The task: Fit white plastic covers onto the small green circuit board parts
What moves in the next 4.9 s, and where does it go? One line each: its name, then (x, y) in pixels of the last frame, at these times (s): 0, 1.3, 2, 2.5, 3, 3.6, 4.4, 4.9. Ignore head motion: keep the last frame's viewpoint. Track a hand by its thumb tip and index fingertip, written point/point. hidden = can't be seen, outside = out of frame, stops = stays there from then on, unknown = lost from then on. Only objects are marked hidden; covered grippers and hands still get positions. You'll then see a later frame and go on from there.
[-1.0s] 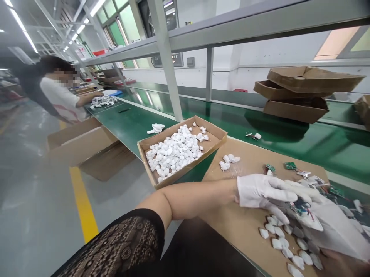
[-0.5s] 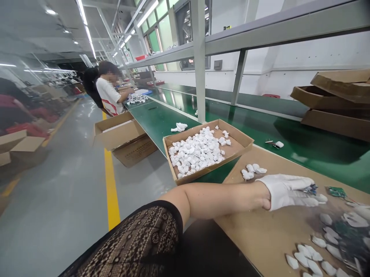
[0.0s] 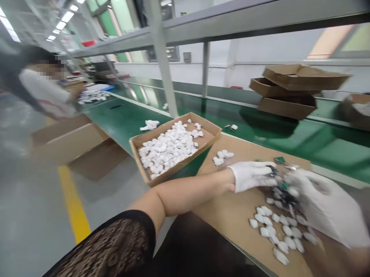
green circuit board part with wires and white plastic cover: (282, 185) hidden (288, 186) hidden hidden (291, 190) (279, 187) hidden
left hand: (268, 170)/(277, 166) (281, 171)/(283, 172) (287, 175)/(289, 177) (287, 176)/(288, 168) (285, 172)/(287, 171) (287, 188)/(285, 182) (289, 183)/(287, 186) (285, 178)/(292, 169)
right hand: (293, 177)/(289, 173) (279, 185)/(276, 162) (276, 183)/(302, 158) (275, 181)/(284, 162) (282, 175)/(281, 158) (283, 199)/(293, 162) (281, 194)/(279, 162) (280, 185)/(298, 163)

